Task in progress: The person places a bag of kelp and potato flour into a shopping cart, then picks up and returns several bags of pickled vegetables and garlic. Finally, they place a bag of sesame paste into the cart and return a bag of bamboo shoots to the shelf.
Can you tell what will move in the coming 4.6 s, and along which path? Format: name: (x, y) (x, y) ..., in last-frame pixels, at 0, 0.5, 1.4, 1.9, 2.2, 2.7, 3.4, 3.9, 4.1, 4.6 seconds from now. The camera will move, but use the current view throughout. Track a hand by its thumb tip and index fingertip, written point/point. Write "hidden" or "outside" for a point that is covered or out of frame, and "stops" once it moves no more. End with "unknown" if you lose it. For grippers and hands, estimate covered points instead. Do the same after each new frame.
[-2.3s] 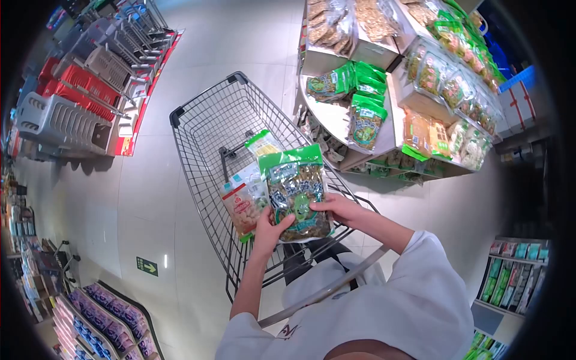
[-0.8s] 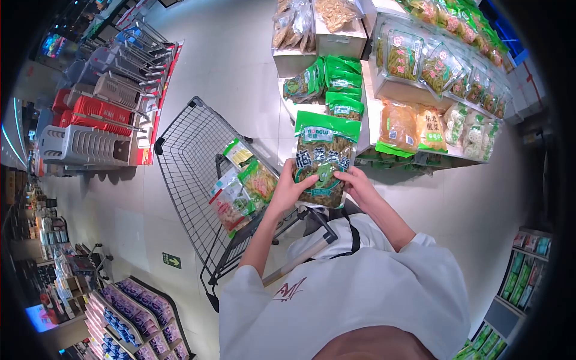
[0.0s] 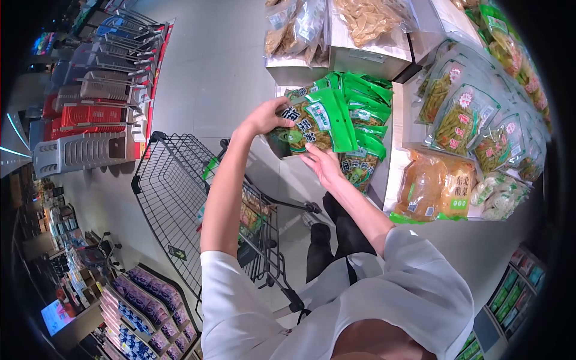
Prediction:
wire shopping cart: (200, 211) (200, 211) (200, 211) (200, 229) (197, 226) (196, 219) (186, 172) (182, 126) (184, 110) (193, 84)
green bag of dark pickled vegetables: (313, 126) (305, 97) stops
left hand: (294, 124)/(289, 109) (301, 116)/(290, 102) (270, 217)/(272, 209) (242, 321)/(234, 318) (224, 317)/(227, 321) (215, 310)/(217, 313) (179, 271)/(181, 274) (151, 223)/(153, 227) (142, 202)/(144, 206) (135, 157)/(136, 163)
right hand: (309, 145)/(307, 141) (299, 110)/(302, 108) (290, 218)/(286, 208) (269, 312)/(262, 301) (269, 303)/(268, 299) (263, 296)/(262, 291) (232, 267)/(232, 260) (202, 227)/(204, 220) (195, 207)/(196, 199) (185, 164)/(188, 158)

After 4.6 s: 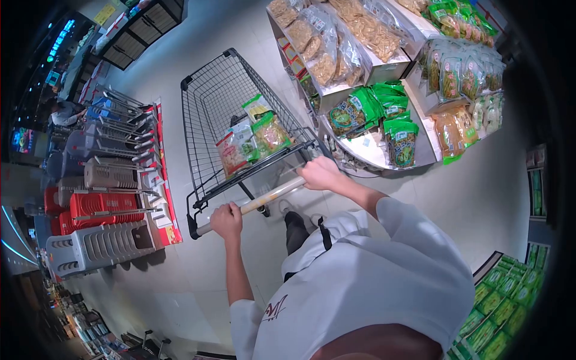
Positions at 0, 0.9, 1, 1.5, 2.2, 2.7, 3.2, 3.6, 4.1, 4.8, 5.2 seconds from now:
wire shopping cart: (243, 133) (216, 96) (216, 89) (213, 68) (205, 52) (199, 45) (202, 36) (210, 26) (220, 15) (221, 9) (222, 7)
left hand: (233, 203)/(232, 211) (218, 150)/(210, 160) (217, 143)/(209, 152) (205, 120)/(198, 128) (196, 100)/(189, 105) (195, 87)/(190, 91) (199, 69)/(195, 74) (205, 53)/(201, 59) (208, 39)/(204, 44) (210, 29)/(204, 34) (208, 26)/(205, 30)
right hand: (309, 182)/(309, 177) (276, 137)/(275, 132) (275, 130)/(273, 125) (259, 110)/(259, 106) (244, 87)/(243, 83) (235, 73)/(237, 70) (240, 59)/(240, 57) (244, 45)/(244, 43) (244, 31)/(243, 28) (240, 24)/(240, 22) (237, 24)/(238, 21)

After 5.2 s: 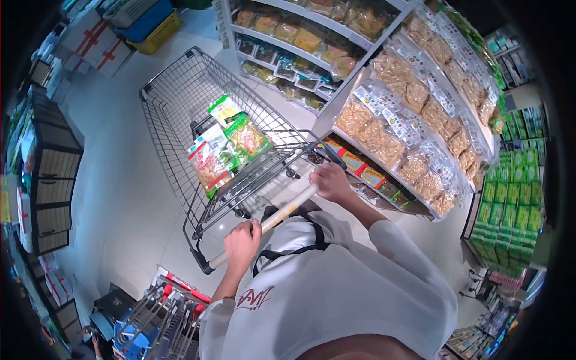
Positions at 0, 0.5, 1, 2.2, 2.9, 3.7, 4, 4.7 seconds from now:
wire shopping cart: (223, 144) (211, 129) (207, 114) (210, 118) stops
green bag of bamboo shoots: (247, 138) (247, 138) (247, 138) (237, 124) (235, 123) (344, 140) (379, 164) (438, 196)
left hand: (256, 223)/(252, 232) (247, 211)/(242, 220) (236, 194)/(232, 204) (239, 136)/(238, 140) (227, 131)/(225, 138) (342, 148)/(340, 136) (383, 162)/(376, 154) (437, 190)/(430, 191)
right hand: (314, 184)/(314, 180) (310, 173)/(310, 170) (298, 161)/(299, 159) (242, 129)/(249, 122) (230, 126)/(231, 128) (343, 155)/(339, 142) (384, 171)/(385, 159) (446, 202)/(441, 198)

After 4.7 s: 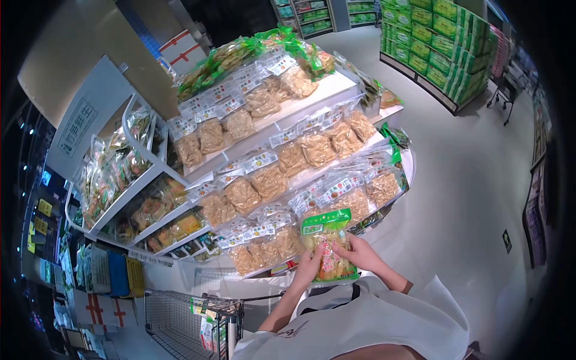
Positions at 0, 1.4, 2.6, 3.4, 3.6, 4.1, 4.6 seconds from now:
wire shopping cart: (191, 322) (191, 322) (191, 322) (191, 322) (191, 322) (198, 336) (192, 331)
green bag of bamboo shoots: (329, 245) (319, 65) (319, 68) (319, 68) (319, 68) hidden hidden
left hand: (321, 244)/(326, 243) (318, 71)/(313, 75) (357, 186)/(358, 189) (303, 303)/(303, 305) (278, 346)/(278, 346) outside outside
right hand: (335, 247)/(337, 239) (326, 62)/(327, 59) (377, 173)/(380, 177) (300, 302)/(301, 299) (274, 344)/(274, 341) (222, 352)/(221, 349) (210, 338)/(213, 336)

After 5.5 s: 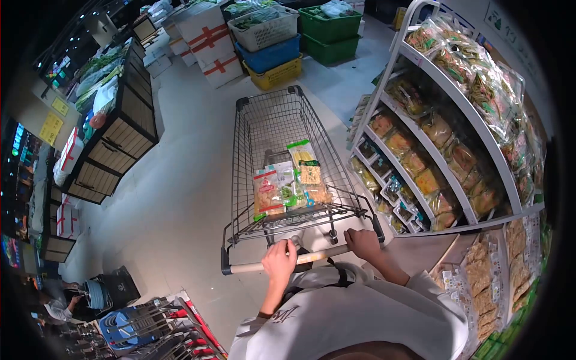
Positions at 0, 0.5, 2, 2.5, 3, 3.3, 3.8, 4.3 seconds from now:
wire shopping cart: (284, 173) (277, 150) (291, 98) (306, 90) (324, 84) (334, 80) (343, 79) (349, 84)
left hand: (290, 241)/(288, 246) (258, 192)/(257, 198) (257, 86)/(254, 88) (270, 67)/(267, 69) (289, 52)/(286, 54) (300, 47)/(297, 48) (316, 42)/(312, 44) (327, 41)/(323, 43)
right hand: (346, 234)/(350, 238) (314, 205)/(324, 214) (289, 107)/(294, 117) (296, 83)/(299, 96) (312, 68)/(314, 74) (321, 60)/(323, 66) (334, 53)/(335, 59) (345, 57)/(345, 64)

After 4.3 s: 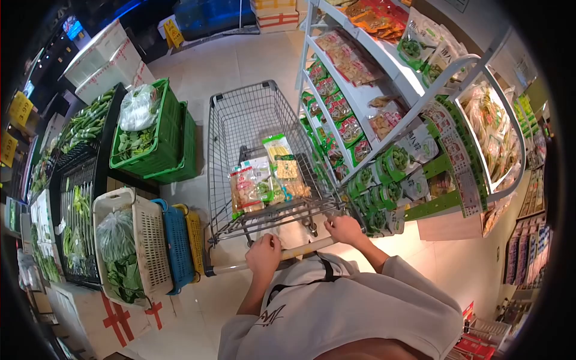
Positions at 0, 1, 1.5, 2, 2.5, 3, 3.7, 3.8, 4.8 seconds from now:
clear bag of pale yellow pieces: (286, 167) (286, 167) (286, 167) (289, 130) (290, 136) (283, 133) (272, 120) (271, 120) (309, 19)
left hand: (275, 237)/(272, 243) (276, 200)/(276, 200) (275, 174)/(274, 174) (279, 137)/(276, 137) (289, 139)/(279, 139) (277, 130)/(277, 132) (268, 117)/(268, 115) (265, 117)/(266, 110) (301, 17)/(297, 14)
right hand: (325, 224)/(331, 227) (315, 188)/(317, 189) (302, 159)/(304, 157) (286, 138)/(292, 141) (294, 143)/(301, 145) (289, 137)/(288, 141) (277, 129)/(279, 125) (275, 131)/(276, 129) (310, 22)/(316, 22)

